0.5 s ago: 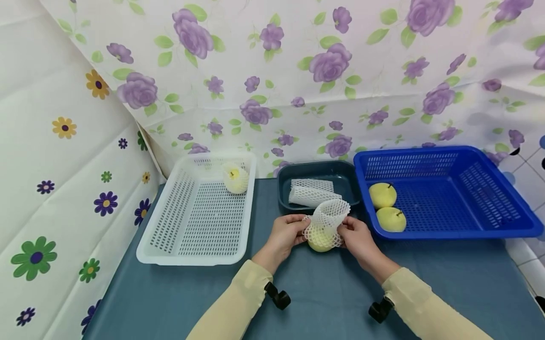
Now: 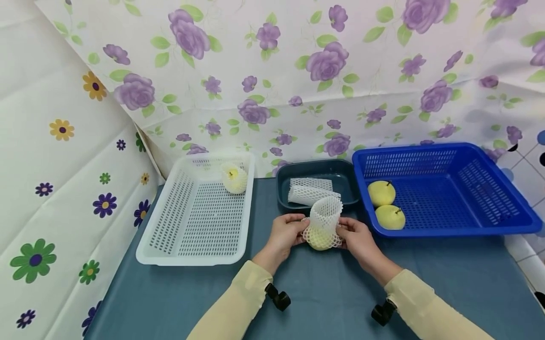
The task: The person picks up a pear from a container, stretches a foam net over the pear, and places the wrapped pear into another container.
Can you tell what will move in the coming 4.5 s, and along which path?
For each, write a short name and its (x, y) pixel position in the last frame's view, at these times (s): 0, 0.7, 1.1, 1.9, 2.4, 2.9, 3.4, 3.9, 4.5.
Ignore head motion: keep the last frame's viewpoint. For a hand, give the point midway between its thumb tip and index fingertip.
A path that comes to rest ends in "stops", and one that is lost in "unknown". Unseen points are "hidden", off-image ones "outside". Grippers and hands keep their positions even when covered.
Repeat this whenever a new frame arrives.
white foam net sleeve: (324, 224) (321, 223) (320, 222) (321, 228) (322, 230) (320, 204) (321, 198) stops
yellow-green pear: (321, 237) (321, 237) (320, 236) (321, 235) (322, 235) (320, 211) (322, 204) stops
left hand: (303, 216) (299, 218) (310, 221) (314, 230) (313, 234) (308, 211) (301, 198) stops
right hand: (330, 222) (333, 221) (320, 224) (317, 233) (317, 237) (318, 212) (320, 203) stops

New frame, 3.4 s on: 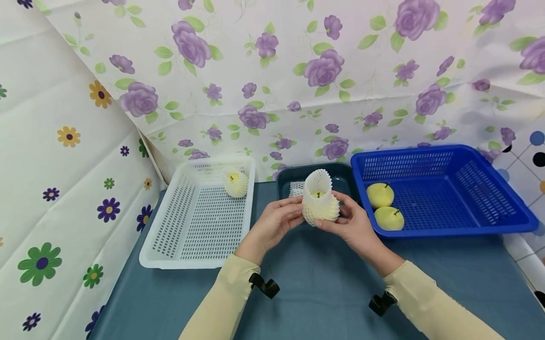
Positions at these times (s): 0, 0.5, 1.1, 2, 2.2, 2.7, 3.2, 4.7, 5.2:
left hand: (301, 200) (302, 201) (301, 203) (311, 203) stops

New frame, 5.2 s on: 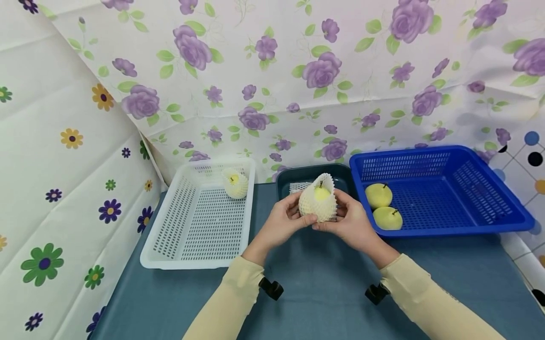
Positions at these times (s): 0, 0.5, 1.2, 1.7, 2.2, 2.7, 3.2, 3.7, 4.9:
white foam net sleeve: (318, 199) (318, 201) (313, 197) (312, 197) (313, 202) (311, 206) (314, 196) (309, 195) (260, 179)
yellow-green pear: (318, 201) (319, 203) (313, 199) (313, 200) (314, 202) (312, 207) (315, 199) (309, 197) (261, 182)
left hand: (309, 202) (310, 206) (304, 197) (303, 195) (299, 188) (297, 189) (309, 200) (307, 203) (260, 185)
right hand: (315, 204) (312, 208) (311, 201) (312, 198) (310, 199) (306, 202) (315, 192) (311, 192) (279, 184)

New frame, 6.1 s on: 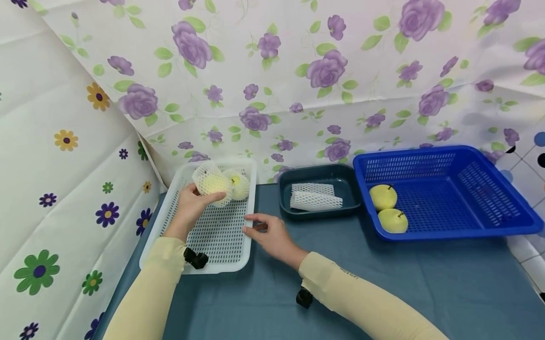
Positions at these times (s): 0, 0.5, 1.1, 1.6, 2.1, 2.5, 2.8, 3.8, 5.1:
white foam net sleeve: (213, 183) (222, 187) (224, 199) (232, 204) stops
yellow-green pear: (215, 186) (224, 191) (225, 202) (232, 206) stops
left hand: (217, 188) (224, 191) (227, 202) (232, 206) (234, 207) (235, 208) (235, 205) (239, 165) (295, 206)
right hand: (242, 221) (244, 221) (243, 222) (243, 222) (243, 222) (243, 223) (243, 223) (266, 206) (312, 213)

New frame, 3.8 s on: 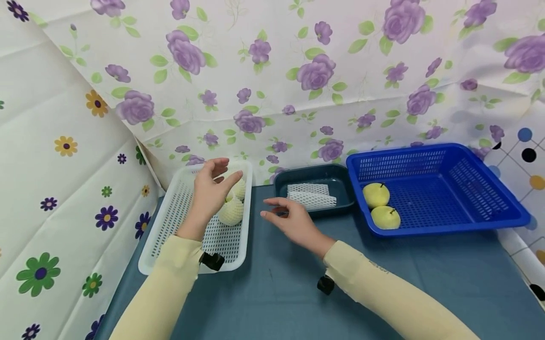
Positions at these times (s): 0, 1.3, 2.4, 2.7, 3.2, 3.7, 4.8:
yellow-green pear: (385, 218) (385, 218) (385, 218) (385, 217) (384, 217) (384, 217) (394, 210)
left hand: (233, 166) (289, 205) (348, 201) (357, 205) stops
right hand: (260, 206) (306, 212) (384, 202) (379, 211) (373, 215) (372, 214) (380, 206)

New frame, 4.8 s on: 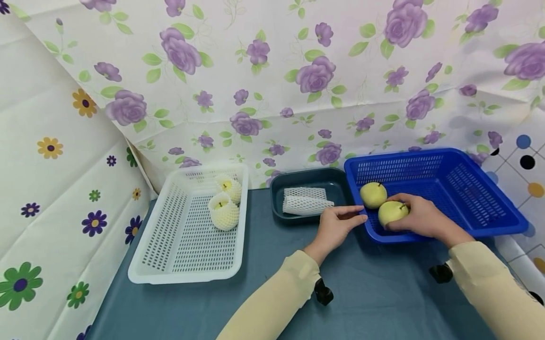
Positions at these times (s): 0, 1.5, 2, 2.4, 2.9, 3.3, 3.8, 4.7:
yellow-green pear: (393, 215) (367, 193) (343, 199) (331, 207) (321, 214) (316, 220) (317, 231) (316, 240)
left hand: (359, 211) (327, 193) (319, 195) (317, 203) (314, 212) (310, 219) (309, 229) (310, 238)
right hand: (379, 211) (360, 190) (336, 196) (325, 203) (316, 211) (313, 219) (311, 229) (312, 237)

